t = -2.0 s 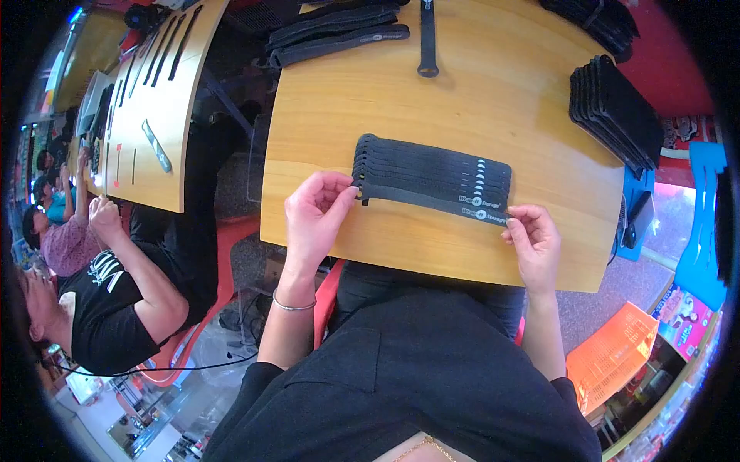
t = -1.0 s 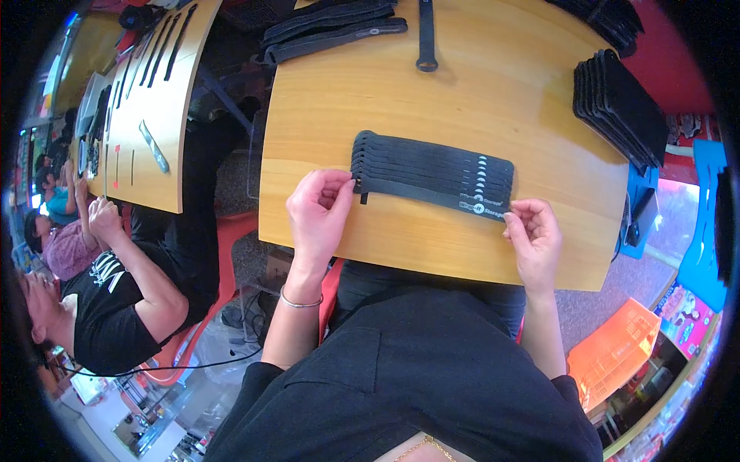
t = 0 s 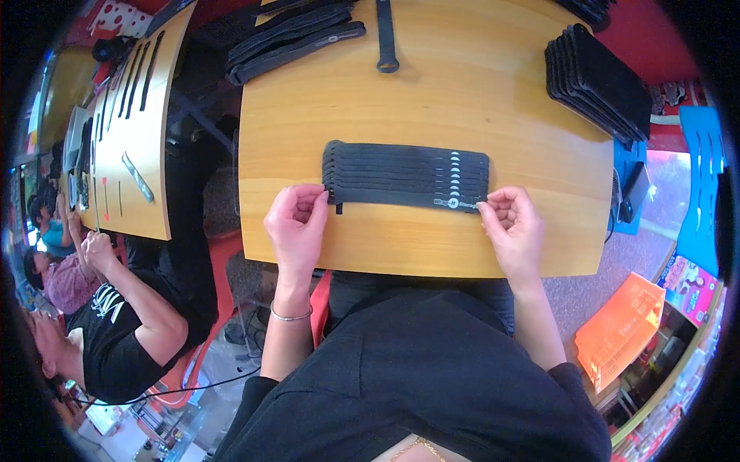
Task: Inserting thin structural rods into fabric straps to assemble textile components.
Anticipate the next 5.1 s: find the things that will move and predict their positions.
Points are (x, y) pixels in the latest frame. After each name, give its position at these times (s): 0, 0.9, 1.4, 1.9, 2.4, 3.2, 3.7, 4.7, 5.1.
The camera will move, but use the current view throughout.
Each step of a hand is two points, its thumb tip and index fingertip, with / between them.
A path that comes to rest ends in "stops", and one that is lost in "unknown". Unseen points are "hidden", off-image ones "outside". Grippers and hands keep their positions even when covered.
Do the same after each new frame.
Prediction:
black fabric strap with logo: (385, 30) (385, 30) (385, 30) (385, 30) (385, 30) (385, 30) (385, 30) (423, 111) (437, 197)
right hand: (484, 202)/(495, 195) (482, 199)/(495, 198) (482, 200)/(495, 198) (482, 202)/(496, 197) (483, 201)/(497, 194) (470, 232)/(470, 210) (485, 227)/(489, 211) (459, 77)/(436, 74) (495, 194)/(469, 180)

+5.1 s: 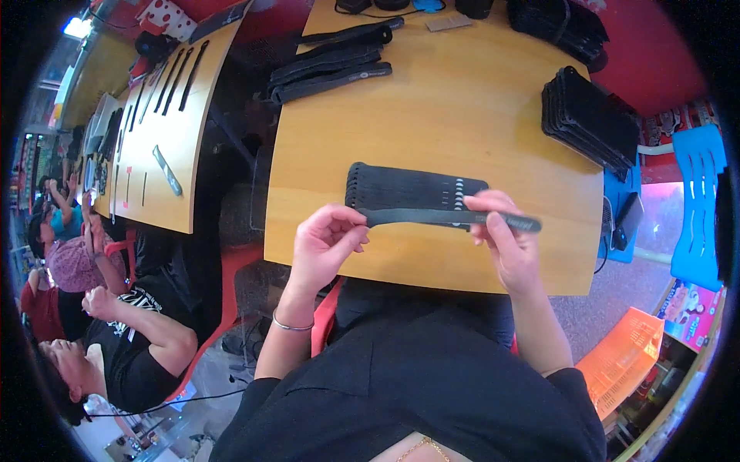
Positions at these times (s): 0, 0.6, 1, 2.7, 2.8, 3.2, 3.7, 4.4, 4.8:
black fabric strap with logo: (445, 217) (417, 238) (419, 230) (414, 222) stops
left hand: (368, 229)/(365, 221) (353, 226)/(354, 216) (350, 220)/(350, 213) (349, 212)/(346, 208) stops
right hand: (492, 209)/(473, 198) (487, 249)/(482, 239) (489, 238)/(490, 225) (483, 230)/(500, 228) unknown

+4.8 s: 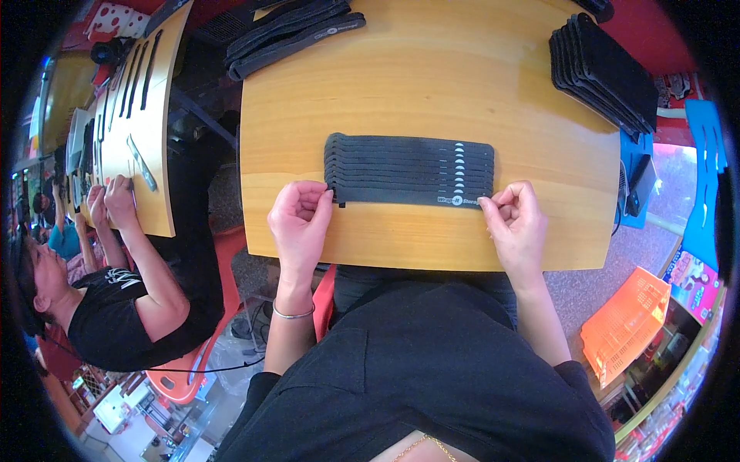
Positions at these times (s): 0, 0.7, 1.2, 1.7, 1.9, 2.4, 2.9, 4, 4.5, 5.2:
left hand: (331, 190)/(326, 187) (331, 191)/(326, 188) (331, 190)/(325, 186) (332, 190)/(326, 186) (331, 190)/(326, 187) (331, 191)/(325, 187) (451, 180)/(440, 128) unknown
right hand: (486, 197)/(505, 199) (486, 197)/(505, 199) (486, 197)/(504, 197) (486, 197)/(503, 194) (488, 198)/(501, 194) (494, 199)/(501, 193) (502, 203)/(511, 197) (529, 197)/(536, 187) (462, 204)/(473, 158) (447, 187)/(460, 130)

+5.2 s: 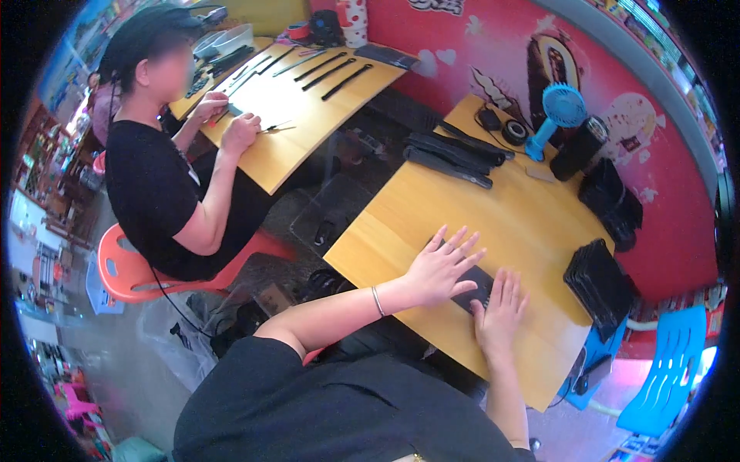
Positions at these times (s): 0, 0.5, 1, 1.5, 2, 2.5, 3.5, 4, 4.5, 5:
sheet of overlapping black straps: (472, 286) (472, 286) (472, 286) (464, 278) (454, 286) (502, 299) (512, 303) (613, 308) (645, 280) (644, 276)
left hand: (472, 283)/(481, 249) (464, 275)/(469, 230) (434, 265)/(430, 223) (427, 255)/(425, 220) (423, 256)/(421, 216) (447, 260)/(465, 253) (474, 262)/(478, 271) (582, 260)/(584, 255) (620, 229)/(624, 225) (618, 238)/(613, 234)
right hand: (473, 299)/(500, 270) (494, 300)/(518, 280) (510, 289)/(516, 278) (503, 299)/(513, 288) (483, 312)/(488, 308) (557, 325)/(551, 318) (540, 340)/(544, 329) (619, 349)/(630, 334) (641, 324)/(654, 309) (659, 305)/(656, 301)

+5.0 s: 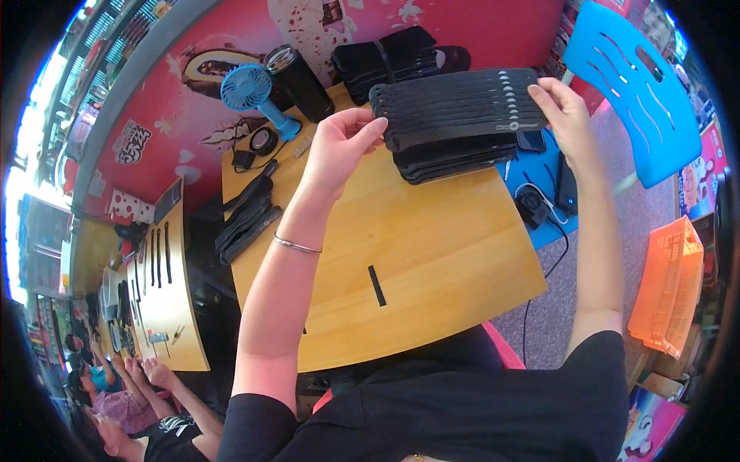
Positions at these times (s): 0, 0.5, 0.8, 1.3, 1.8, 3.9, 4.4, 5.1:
sheet of overlapping black straps: (458, 106) (455, 125) (454, 127) (454, 130) stops
left hand: (389, 119)/(387, 117) (398, 122)/(393, 123) (397, 124)/(393, 125) (398, 129)/(394, 130) (400, 131)/(393, 131) unknown
right hand: (535, 86)/(529, 84) (514, 108)/(511, 92) (512, 113)/(512, 96) (509, 118)/(509, 101) (507, 119)/(507, 108) (407, 282)/(398, 273) (421, 274)/(419, 270) (415, 282)/(416, 279)

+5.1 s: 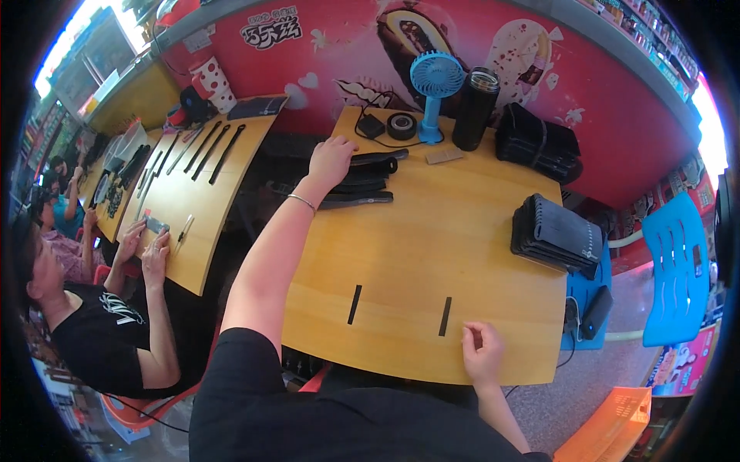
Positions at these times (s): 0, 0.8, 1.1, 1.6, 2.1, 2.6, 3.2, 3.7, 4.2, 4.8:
small bundle of black straps: (368, 157) (363, 145) (409, 204) (413, 288) stops
thin metal rod tool with black grip: (183, 234) (183, 234) (183, 234) (183, 234) hidden hidden (437, 313) stops
left hand: (355, 153)/(356, 148) (353, 147)/(355, 139) (391, 215)/(393, 205) (353, 267)/(350, 263) (197, 222)/(192, 217) (288, 251)/(296, 232) (434, 306)/(440, 292) (368, 292)/(372, 290) (329, 286)/(336, 288) (328, 286)/(337, 288)
right hand: (471, 327)/(472, 325) (467, 326)/(468, 324) (477, 324)/(477, 322) (475, 323)/(476, 320) (476, 325)/(476, 322) (476, 325)/(477, 322) (479, 325)/(488, 311) (476, 324)/(475, 318) (476, 331)/(474, 330) (473, 333)/(471, 329)

